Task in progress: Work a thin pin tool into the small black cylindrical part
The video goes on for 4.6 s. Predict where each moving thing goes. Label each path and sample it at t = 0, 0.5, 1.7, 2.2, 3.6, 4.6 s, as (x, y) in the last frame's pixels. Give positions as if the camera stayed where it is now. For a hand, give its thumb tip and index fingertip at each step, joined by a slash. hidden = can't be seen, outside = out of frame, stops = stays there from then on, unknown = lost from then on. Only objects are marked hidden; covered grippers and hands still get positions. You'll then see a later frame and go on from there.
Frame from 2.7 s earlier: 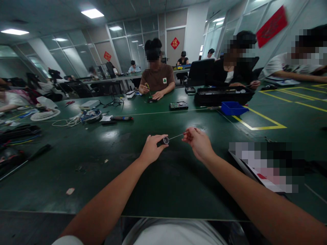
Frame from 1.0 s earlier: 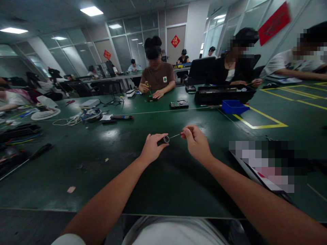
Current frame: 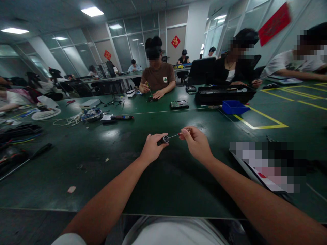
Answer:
right hand: (182, 129)/(181, 132) (185, 130)/(182, 130) (181, 131)/(181, 135) (181, 132)/(180, 135) (188, 125)/(186, 130) (186, 127)/(184, 132)

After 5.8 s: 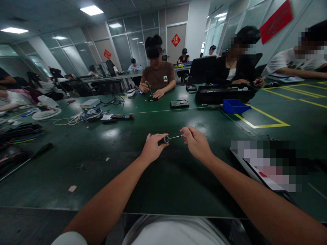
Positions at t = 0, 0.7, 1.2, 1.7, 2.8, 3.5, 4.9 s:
right hand: (184, 129)/(180, 132) (187, 125)/(186, 130) (184, 129)/(183, 132) (184, 129)/(183, 132) (184, 129)/(183, 133) (185, 127)/(183, 132) (192, 123)/(190, 127)

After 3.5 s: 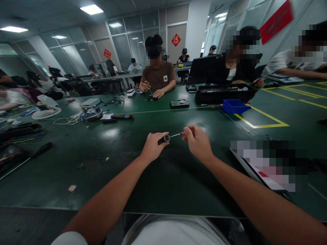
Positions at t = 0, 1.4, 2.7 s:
small black cylindrical part: (165, 139) (163, 136) (151, 142)
left hand: (167, 143)/(169, 133) (167, 140)/(168, 131) (159, 146)/(160, 141)
right hand: (185, 127)/(183, 132) (192, 123)/(190, 127) (188, 125)/(188, 127)

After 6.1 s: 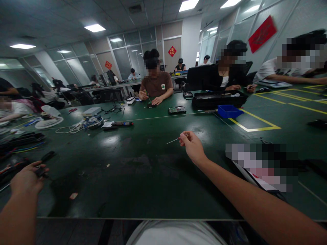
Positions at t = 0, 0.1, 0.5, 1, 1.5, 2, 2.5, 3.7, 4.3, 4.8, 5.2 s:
small black cylindrical part: hidden hidden (98, 145) (160, 140) (162, 144) stops
right hand: (180, 133)/(180, 136) (180, 133)/(180, 136) (181, 133)/(181, 135) (188, 129)/(187, 134) (183, 132)/(183, 134) (182, 133)/(182, 136) (180, 135)/(178, 139) (184, 130)/(184, 134) (182, 133)/(181, 135) (180, 133)/(180, 136) (177, 135)/(180, 141)

